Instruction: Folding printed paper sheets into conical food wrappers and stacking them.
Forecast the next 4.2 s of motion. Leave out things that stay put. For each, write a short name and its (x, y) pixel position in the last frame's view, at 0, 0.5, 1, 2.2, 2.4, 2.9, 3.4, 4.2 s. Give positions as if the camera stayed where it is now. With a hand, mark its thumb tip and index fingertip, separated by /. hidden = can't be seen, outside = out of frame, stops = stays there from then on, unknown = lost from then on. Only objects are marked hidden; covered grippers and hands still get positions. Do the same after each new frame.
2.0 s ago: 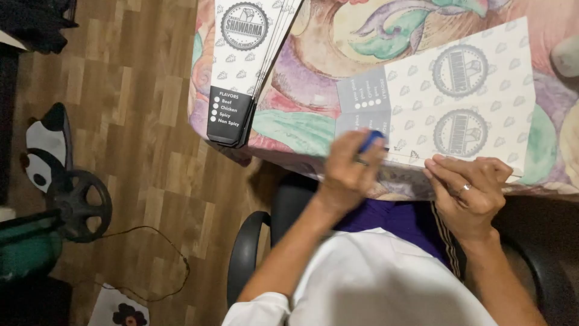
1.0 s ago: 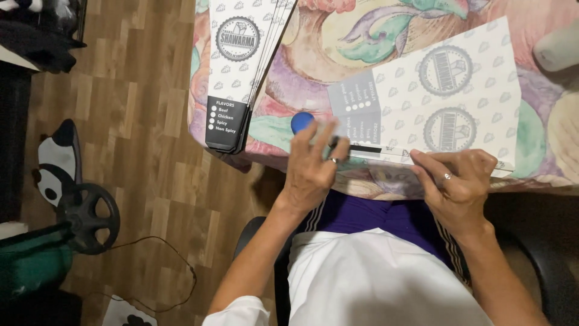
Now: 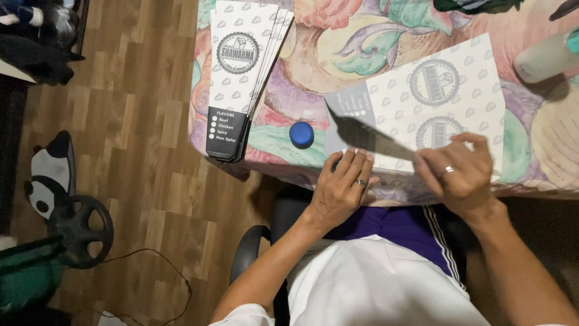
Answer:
printed shawarma wrapper sheet: (418, 113) (420, 99) (402, 104) (402, 118) (404, 120) (407, 123) (409, 126) (411, 127)
left hand: (379, 176)/(370, 158) (381, 172)/(370, 156) (387, 167)/(373, 138) (387, 165)/(372, 138) (381, 163)/(368, 143) (340, 128)/(347, 122) (344, 120)/(347, 123) (342, 122)/(358, 124)
right hand: (416, 151)/(422, 156) (396, 135)/(405, 145) (405, 94)/(410, 90) (383, 135)/(388, 134) (383, 135)/(387, 137) (387, 137)/(390, 139) (449, 166)/(437, 159) (450, 166)/(451, 164)

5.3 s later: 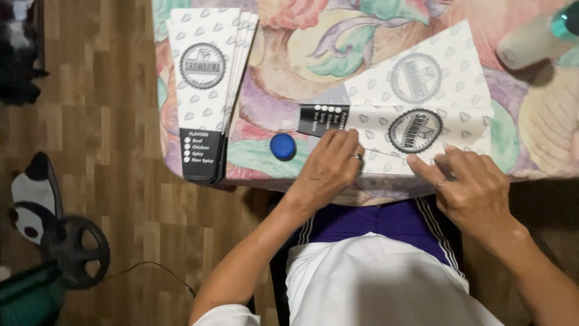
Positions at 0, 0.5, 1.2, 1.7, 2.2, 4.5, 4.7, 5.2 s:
round blue cap: (283, 146) (283, 146) hidden hidden hidden (526, 131) (532, 128) (539, 125)
printed shawarma wrapper sheet: (394, 129) (392, 127) (382, 121) (385, 123) (387, 130) (207, 85) (212, 87) (213, 79)
printed shawarma wrapper sheet: (404, 92) (404, 92) (404, 92) (404, 92) (404, 92) (404, 92) (404, 92) (406, 112)
left hand: (359, 142)/(349, 164) (358, 155)/(392, 139) (368, 170)/(386, 158) (369, 175)/(399, 159) (360, 164)/(394, 142) (186, 106)/(186, 105) (241, 124)/(192, 110) (245, 113)/(191, 97)
right hand: (453, 165)/(410, 156) (421, 157)/(426, 157) (368, 137)/(355, 127) (306, 118)/(295, 105) (409, 126)/(397, 112) (521, 125)/(520, 110) (523, 129)/(527, 111) (445, 172)/(449, 167)

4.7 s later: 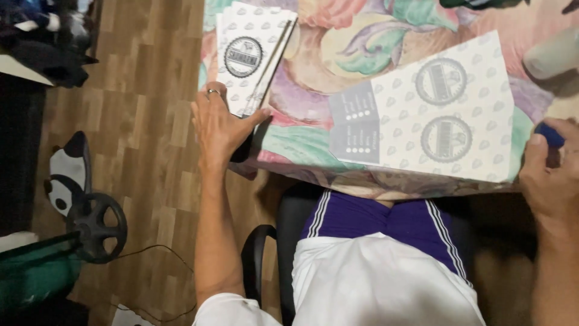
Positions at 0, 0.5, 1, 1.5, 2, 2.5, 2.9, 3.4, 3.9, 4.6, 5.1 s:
left hand: (268, 110)/(225, 94) (273, 99)/(228, 79) (382, 160)/(380, 153) (379, 161)/(378, 154) (381, 159)/(377, 153) (404, 164)/(397, 159) (419, 158)/(415, 162) (416, 158)/(416, 160) (416, 155)/(415, 161) (414, 157)/(416, 164) (417, 151)/(414, 163)
right hand: (540, 139)/(546, 122) (457, 171)/(461, 166) (459, 171)/(460, 167) (459, 169)/(457, 165) (456, 172)/(457, 167) (451, 170)/(456, 162) (452, 170)/(457, 163) (451, 170)/(457, 163) (453, 169)/(457, 163) (460, 168)/(466, 167) (442, 170)/(453, 162)

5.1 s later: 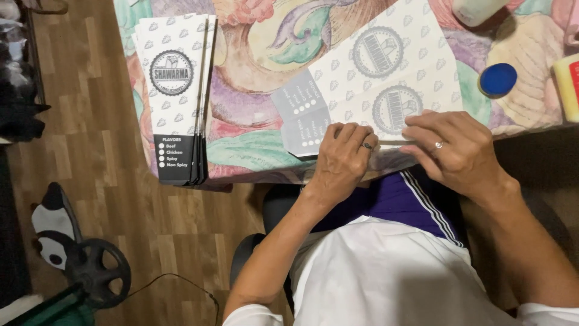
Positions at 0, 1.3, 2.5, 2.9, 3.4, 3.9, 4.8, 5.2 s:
left hand: (370, 131)/(370, 143) (373, 145)/(372, 137) (361, 143)/(372, 140) (366, 148)/(373, 142) (368, 147)/(374, 144) (364, 139)/(367, 145) (330, 146)/(331, 143) (306, 147)/(301, 144)
right hand: (400, 143)/(408, 133) (401, 137)/(405, 135) (401, 134)/(407, 135) (401, 134)/(405, 136) (397, 140)/(406, 139) (391, 140)/(399, 136) (344, 144)/(342, 145) (351, 149)/(344, 146)

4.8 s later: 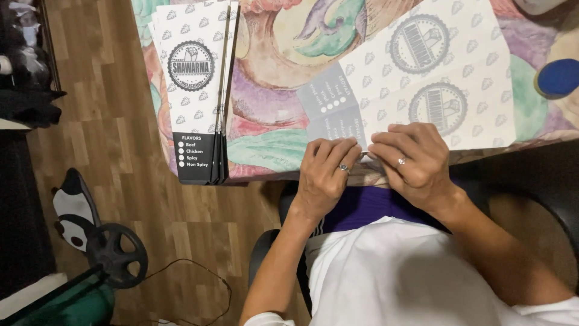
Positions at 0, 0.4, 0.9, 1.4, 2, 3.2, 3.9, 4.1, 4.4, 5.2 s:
left hand: (360, 152)/(360, 148) (332, 151)/(328, 148) (328, 142)/(327, 144) (326, 138)/(323, 146) (328, 134)/(323, 144) (368, 173)/(379, 146) (348, 161)/(409, 139) (349, 162)/(413, 141) (350, 159)/(419, 140) (349, 161)/(418, 141)
right hand: (375, 148)/(371, 150) (381, 154)/(373, 150) (384, 145)/(378, 149) (376, 135)/(381, 140) (377, 134)/(378, 140) (409, 136)/(411, 138) (445, 134)/(451, 136) (447, 135)/(450, 136) (438, 135)/(443, 138) (456, 136)/(471, 134)

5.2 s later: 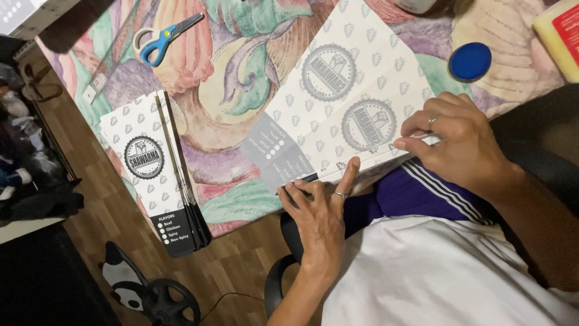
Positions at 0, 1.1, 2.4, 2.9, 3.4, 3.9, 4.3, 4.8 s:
round blue cap: (470, 62) (369, 161) (365, 161) (367, 161) (374, 158) (358, 166) (331, 172) (311, 175)
printed shawarma wrapper sheet: (335, 110) (333, 111) (328, 114) (328, 114) (323, 117) (316, 124) (318, 123) (317, 129)
left hand: (306, 193)/(356, 162) (315, 193)/(353, 161) (318, 193)/(350, 162) (310, 193)/(348, 163) (311, 191)/(319, 177) (321, 197)/(316, 176) (324, 193)/(307, 177) (329, 196)/(311, 181)
right hand: (395, 140)/(407, 135) (369, 171)/(367, 162) (358, 168)/(360, 165) (361, 172)/(362, 165) (367, 171)/(365, 163) (348, 181)/(349, 171) (324, 188)/(320, 164) (305, 193)/(294, 168)

